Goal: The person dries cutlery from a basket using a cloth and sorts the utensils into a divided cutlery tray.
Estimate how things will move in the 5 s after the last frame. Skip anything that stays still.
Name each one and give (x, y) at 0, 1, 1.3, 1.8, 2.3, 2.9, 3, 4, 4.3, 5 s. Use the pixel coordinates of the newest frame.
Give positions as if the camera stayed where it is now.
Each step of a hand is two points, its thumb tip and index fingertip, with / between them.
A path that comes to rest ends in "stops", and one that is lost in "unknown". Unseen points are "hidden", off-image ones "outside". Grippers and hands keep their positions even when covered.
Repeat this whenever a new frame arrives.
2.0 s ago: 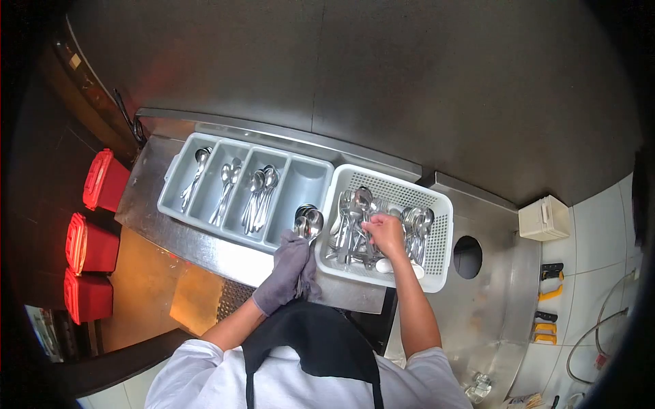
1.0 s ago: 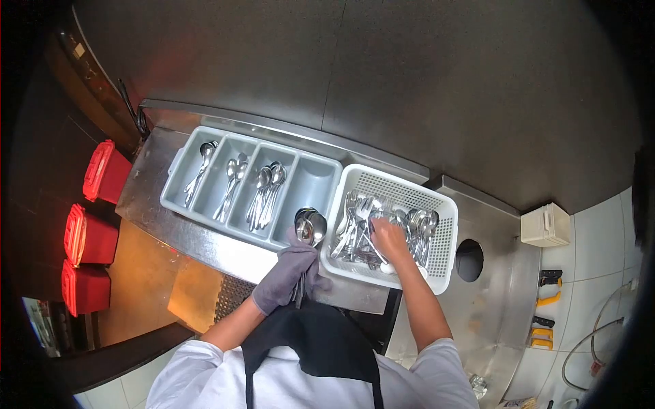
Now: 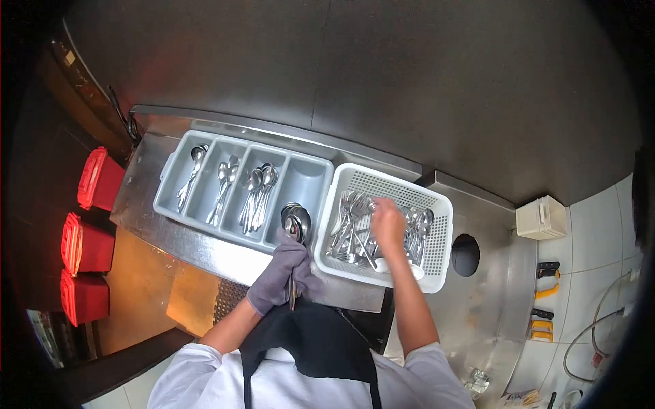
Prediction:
gray-purple cloth: (280, 274) (268, 274) (272, 278) (292, 281) (284, 279) (277, 278) (276, 278) (282, 278) (289, 279) (282, 278)
bunch of large steel spoons: (296, 230) (278, 231) (293, 236) (317, 242) (301, 238) (289, 237) (288, 237) (305, 242) (310, 242) (294, 238)
large steel spoon: hidden (371, 206) (395, 211) hidden hidden hidden hidden hidden hidden hidden
left hand: (305, 256)/(303, 265) (289, 255)/(294, 265) (289, 240)/(304, 250) (318, 263)/(320, 278) (306, 271)/(310, 271) (297, 262)/(298, 273) (296, 263)/(297, 274) (299, 243)/(317, 251) (304, 266)/(308, 273) (299, 265)/(301, 272)
right hand: (375, 208)/(376, 202) (377, 195)/(379, 193) (425, 190)/(421, 188) (348, 211)/(348, 215) (367, 214)/(371, 210) (384, 230)/(380, 222) (386, 228)/(385, 221) (411, 211)/(406, 208) (359, 220)/(356, 218) (399, 217)/(402, 222)

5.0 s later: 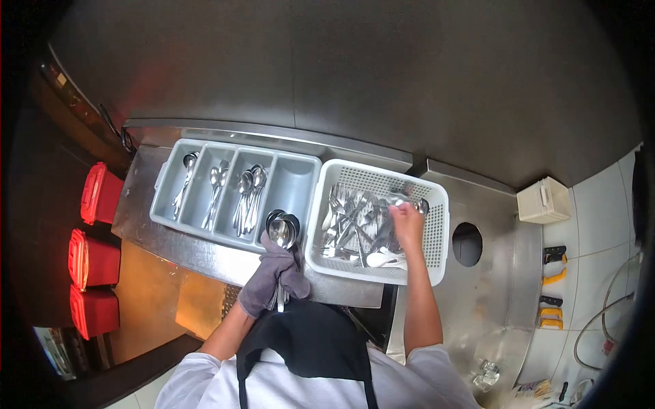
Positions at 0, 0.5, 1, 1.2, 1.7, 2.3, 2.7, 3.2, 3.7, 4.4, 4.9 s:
bunch of large steel spoons: (283, 237) (285, 238) (294, 238) (300, 237) (282, 237) (297, 240) (291, 246) (295, 246) (295, 243) (290, 242) (289, 243)
large steel spoon: hidden (387, 224) (367, 213) (304, 236) hidden hidden hidden hidden hidden hidden hidden
large steel spoon: hidden hidden hidden hidden hidden hidden (395, 216) (356, 223) hidden hidden hidden
left hand: (288, 264)/(291, 271) (289, 265)/(297, 264) (283, 242)/(295, 245) (298, 245)/(308, 260) (284, 257)/(292, 255) (296, 264)/(304, 263) (295, 272)/(293, 278) (287, 253)/(309, 254) (296, 264)/(301, 266) (287, 261)/(299, 265) (286, 261)/(298, 261)
right hand: (391, 209)/(395, 213) (389, 219)/(391, 211) (380, 195)/(372, 191) (318, 224)/(318, 215) (412, 214)/(418, 214) (337, 208)/(344, 202) (391, 220)/(398, 218) (347, 219)/(361, 197) (379, 220)/(384, 218) (420, 225)/(424, 217) (410, 210)/(416, 212)

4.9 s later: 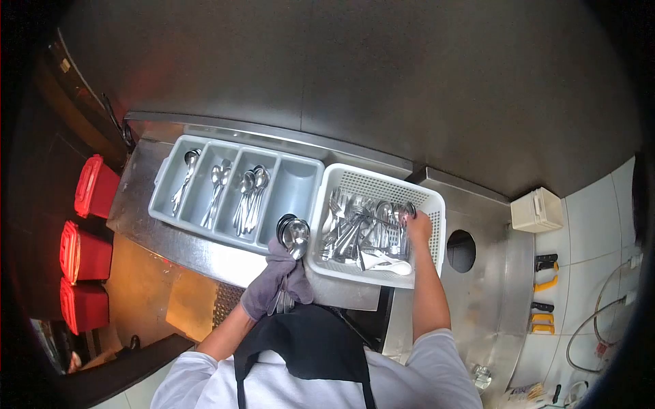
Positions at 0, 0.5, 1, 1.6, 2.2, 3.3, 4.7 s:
bunch of large steel spoons: (293, 243) (301, 239) (299, 240) (300, 243) (304, 252) (281, 251) (291, 246)
large steel spoon: (407, 224) (406, 223) (304, 248) hidden hidden hidden hidden
large steel spoon: hidden hidden hidden hidden hidden (415, 219) (300, 256)
left hand: (289, 261)/(301, 261) (297, 257)/(312, 262) (296, 253)/(310, 258) (292, 266)/(302, 261) (301, 275)/(313, 271) (283, 272)/(287, 264) (304, 269)/(313, 266)
right hand: (408, 216)/(413, 218) (422, 205)/(422, 204) (301, 236)/(312, 233) (319, 252)/(315, 242) (324, 256)/(326, 249) (416, 211)/(420, 213) (299, 253)/(303, 252)

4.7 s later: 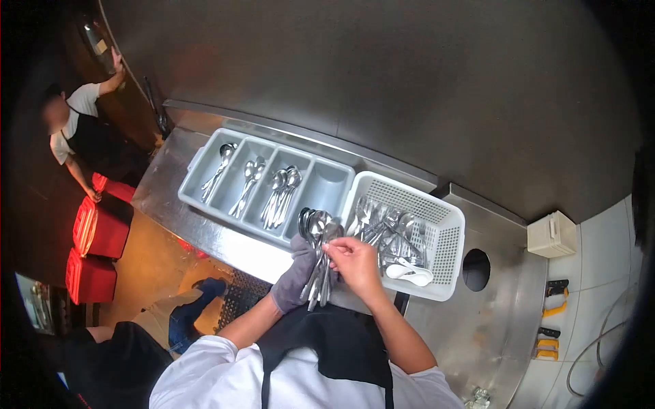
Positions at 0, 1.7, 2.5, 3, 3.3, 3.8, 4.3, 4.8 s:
gray-purple cloth: (296, 277) (298, 277) (304, 284) (313, 287) (314, 285) (309, 288) (301, 287) (299, 285)
bunch of large steel spoons: (319, 240) (321, 241) (328, 252) (334, 256) (334, 259) (329, 258) (323, 258) (320, 256)
left hand: (329, 263)/(337, 261) (322, 257)/(330, 252) (335, 282)/(336, 280) (340, 297)/(342, 291) (340, 296)/(342, 290) (335, 290)/(339, 285) (329, 284)/(334, 279) (325, 285)/(331, 278)
right hand: (327, 247)/(329, 247) (342, 247)/(343, 250) (337, 249)/(351, 219) (346, 252)/(347, 240) (329, 244)/(334, 233) (327, 244)/(327, 228) (337, 252)/(333, 243) (327, 244)/(323, 236)

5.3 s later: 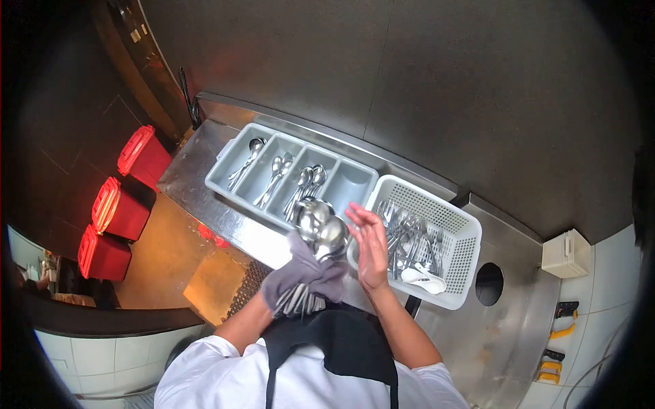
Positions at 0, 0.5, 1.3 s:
gray-purple cloth: (304, 274) (237, 267) (213, 235)
bunch of large steel spoons: (317, 239) (167, 220) (163, 171)
left hand: (320, 264)/(324, 256) (193, 245)/(184, 230) (169, 199)/(170, 190)
right hand: (365, 235)/(355, 216) (293, 286)/(289, 271) (325, 262)/(311, 262)

